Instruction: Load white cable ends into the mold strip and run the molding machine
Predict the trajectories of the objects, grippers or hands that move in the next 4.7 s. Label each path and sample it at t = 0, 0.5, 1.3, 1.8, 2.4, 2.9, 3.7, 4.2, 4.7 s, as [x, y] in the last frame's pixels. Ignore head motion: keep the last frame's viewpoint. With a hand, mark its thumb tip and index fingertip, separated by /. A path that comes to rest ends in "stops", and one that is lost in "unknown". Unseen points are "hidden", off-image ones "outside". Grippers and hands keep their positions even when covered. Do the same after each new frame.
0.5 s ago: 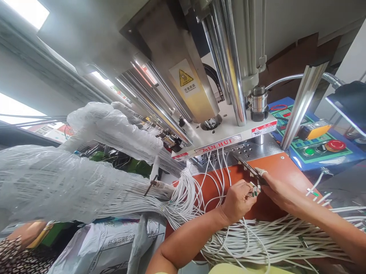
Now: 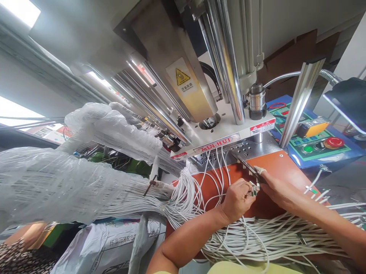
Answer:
bunch of white cables with green-tipped connectors: [242, 218] [241, 218] [229, 196] [231, 197] [236, 203] [237, 204] [234, 197] stops
left hand: [254, 193]/[257, 192] [255, 190]/[257, 190] [231, 169]/[234, 176] [239, 173]/[241, 173] [247, 181]/[249, 181] [245, 181]/[249, 180] [240, 169]/[243, 163] [244, 172]/[246, 172] [240, 173]/[246, 174]

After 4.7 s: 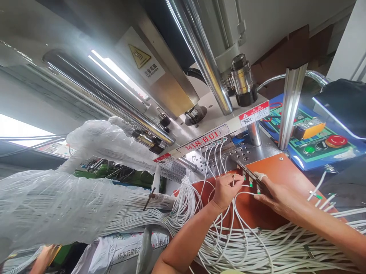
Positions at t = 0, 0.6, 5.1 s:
dark metal mold strip: [251, 176] [252, 178] [147, 262]
bunch of white cables with green-tipped connectors: [234, 205] [232, 202] [215, 208]
bunch of white cables with molded plugs: [213, 158] [213, 158] [213, 179]
left hand: [240, 181]/[246, 182] [237, 175]/[240, 176] [220, 152]/[222, 161]

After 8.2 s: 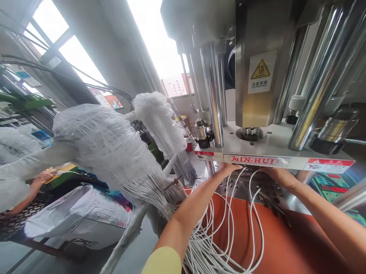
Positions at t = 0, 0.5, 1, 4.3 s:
dark metal mold strip: [253, 168] [251, 169] [258, 177] [247, 169]
bunch of white cables with green-tipped connectors: [241, 198] [240, 202] [245, 213] [240, 196]
left hand: [242, 167]/[237, 162] [235, 162]/[238, 160] [254, 184]/[250, 180] [227, 171]/[233, 165]

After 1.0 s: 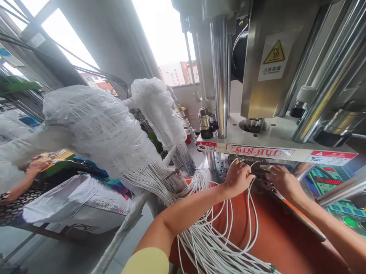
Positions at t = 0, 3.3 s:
dark metal mold strip: [259, 168] [247, 161]
bunch of white cables with green-tipped connectors: [242, 202] [238, 187]
left hand: [252, 175]/[249, 172] [226, 163]/[232, 157]
right hand: [268, 173]/[265, 170] [269, 174]/[259, 160]

